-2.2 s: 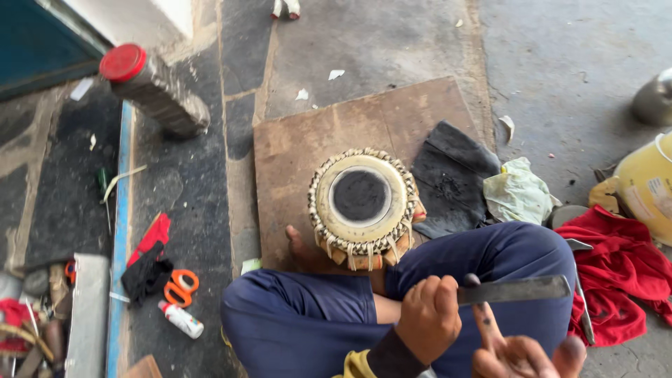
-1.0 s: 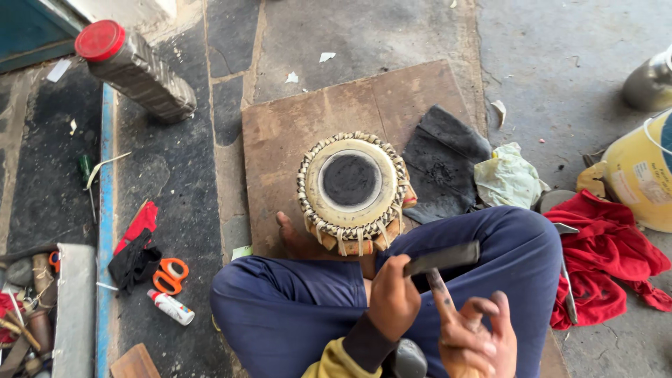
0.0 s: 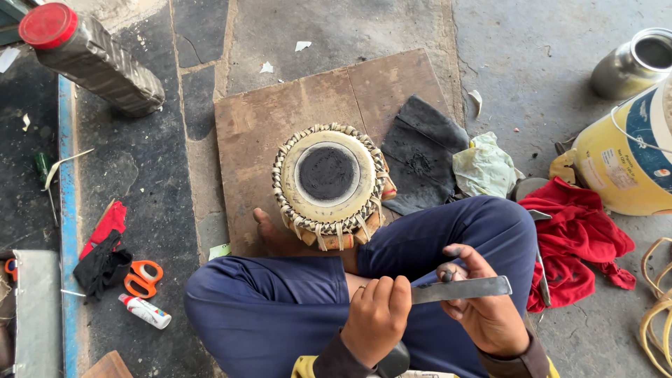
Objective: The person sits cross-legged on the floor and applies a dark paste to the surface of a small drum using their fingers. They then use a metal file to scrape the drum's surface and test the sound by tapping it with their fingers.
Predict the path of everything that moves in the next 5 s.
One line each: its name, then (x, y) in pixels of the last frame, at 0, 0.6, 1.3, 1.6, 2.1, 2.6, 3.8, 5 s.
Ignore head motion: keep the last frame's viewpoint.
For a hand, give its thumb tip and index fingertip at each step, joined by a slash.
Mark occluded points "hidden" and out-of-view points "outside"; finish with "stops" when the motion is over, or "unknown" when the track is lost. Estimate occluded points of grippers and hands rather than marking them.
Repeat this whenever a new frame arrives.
flat flexible metal file: (446, 291) (445, 281) (410, 255) (368, 268) (362, 301) (369, 258) hidden (389, 230)
left hand: (403, 294)/(402, 278) (406, 293)/(403, 271) (405, 268)/(393, 252) (368, 285)/(359, 260) (350, 331)/(350, 308) (340, 254)/(340, 229) (292, 241)/(293, 211) (282, 241)/(276, 223)
right hand: (460, 278)/(449, 250) (466, 264)/(445, 249) (431, 238)/(424, 231) (422, 176)/(430, 175) (434, 168)/(435, 164) (406, 269)/(383, 248) (438, 259)/(418, 235) (459, 277)/(429, 253)

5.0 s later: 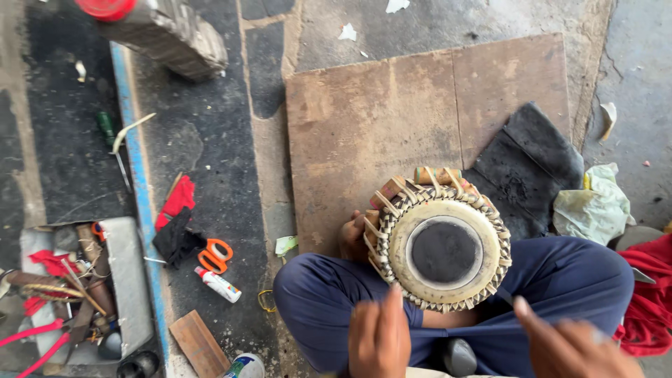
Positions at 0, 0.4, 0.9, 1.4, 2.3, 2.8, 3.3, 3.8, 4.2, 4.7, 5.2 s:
flat flexible metal file: (502, 294) (490, 308) (490, 317) (499, 296) (469, 232) (475, 265) (485, 276) (481, 284) (471, 247) (493, 244) (487, 288)
left hand: (394, 299)/(393, 287) (407, 316)/(411, 301) (417, 328)/(421, 317) (417, 314)/(420, 297) (404, 264)/(405, 251) (405, 279)/(405, 270) (412, 289)/(408, 278) (420, 295)/(415, 281) (408, 268)/(403, 253) (427, 252)/(421, 234) (429, 282)/(435, 272)
right hand: (551, 333)/(528, 302) (543, 337)/(528, 304) (538, 339)/(526, 307) (540, 338)/(529, 305) (538, 313)/(524, 273) (540, 334)/(526, 295) (559, 344)/(540, 310) (566, 352)/(553, 327) (540, 325)/(529, 289) (560, 315)/(550, 283) (547, 369)/(535, 334)

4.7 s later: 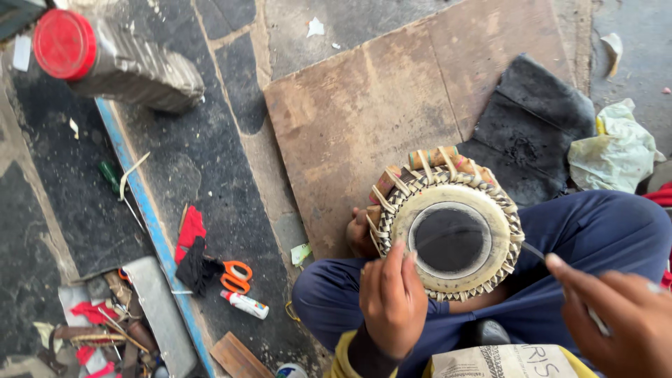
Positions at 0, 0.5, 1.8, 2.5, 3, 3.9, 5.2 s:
flat flexible metal file: (481, 231) (490, 273) (483, 205) (491, 223) (480, 204) (488, 261) (484, 215)
left hand: (410, 253)/(398, 238) (421, 281)/(423, 272) (415, 237)/(423, 224) (422, 259)/(427, 242) (416, 238)/(421, 224) (423, 274)/(425, 265) (416, 229)/(412, 219)
right hand: (570, 290)/(554, 259) (573, 344)/(555, 310) (548, 284)/(545, 248) (543, 310)/(541, 269) (539, 274)/(538, 238) (562, 329)/(546, 291) (559, 284)/(540, 244)

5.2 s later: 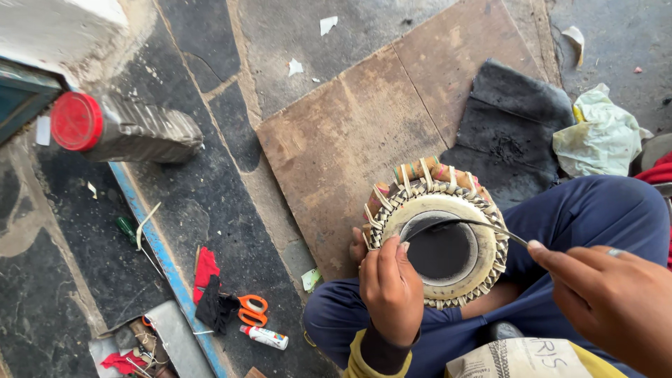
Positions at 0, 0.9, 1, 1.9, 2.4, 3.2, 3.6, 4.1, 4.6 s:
flat flexible metal file: (467, 222) (466, 224) (470, 233) (519, 282) (574, 301) (441, 266) (399, 264) (392, 272) (463, 290)
left hand: (400, 244)/(394, 235) (401, 247)/(392, 234) (405, 254)/(396, 242) (487, 358)/(481, 358) (510, 376)/(513, 365) (432, 351)/(425, 343) (400, 347)/(394, 343) (391, 350)/(384, 346) (443, 362)/(438, 357)
right hand: (558, 283)/(532, 243) (559, 284)/(535, 248) (564, 294)/(540, 257) (509, 350)/(498, 337) (542, 328)/(539, 336) (526, 163)/(528, 153) (505, 150)/(507, 140) (507, 122)/(519, 126) (547, 98)/(547, 83)

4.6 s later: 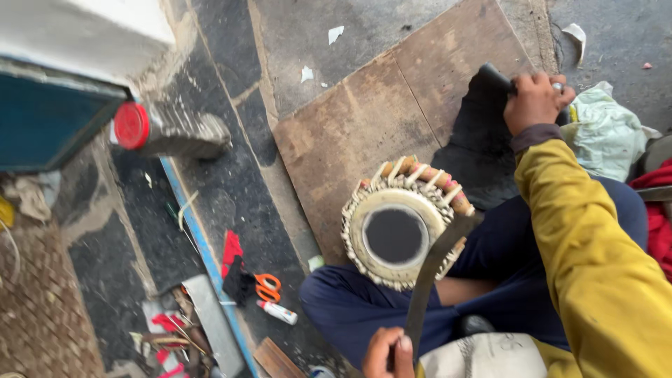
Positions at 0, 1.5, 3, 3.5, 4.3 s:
dark grey cloth: (487, 142) (473, 183) stops
left hand: (403, 339)/(400, 336) (496, 357)/(495, 333) (306, 224)/(332, 193) (313, 224)/(333, 183) (310, 222)/(330, 178)
right hand: (514, 102)/(513, 89) (513, 303)/(525, 275) (336, 309)/(344, 253) (343, 322)/(366, 256) (357, 316)/(375, 266)

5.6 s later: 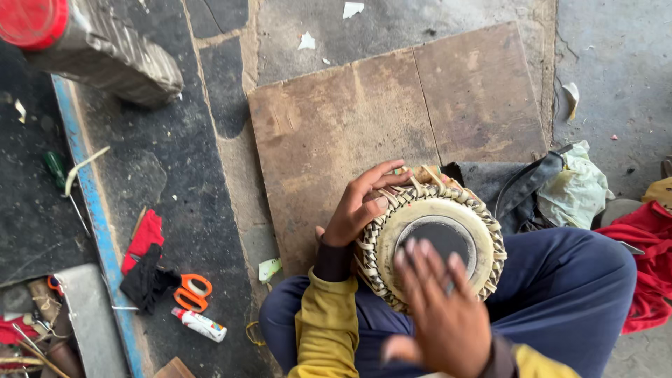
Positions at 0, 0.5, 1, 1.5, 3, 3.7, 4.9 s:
left hand: (378, 204)/(400, 161) (378, 205)/(397, 163) (377, 202)/(399, 163) (382, 203)/(405, 167) (493, 285)/(478, 243) (519, 314)/(463, 233) (433, 312)/(417, 311)
right hand: (393, 330)/(412, 258) (407, 331)/(447, 248) (381, 359)/(414, 264) (416, 314)/(458, 234) (505, 243)/(489, 201) (508, 240)/(491, 196) (443, 314)/(439, 293)

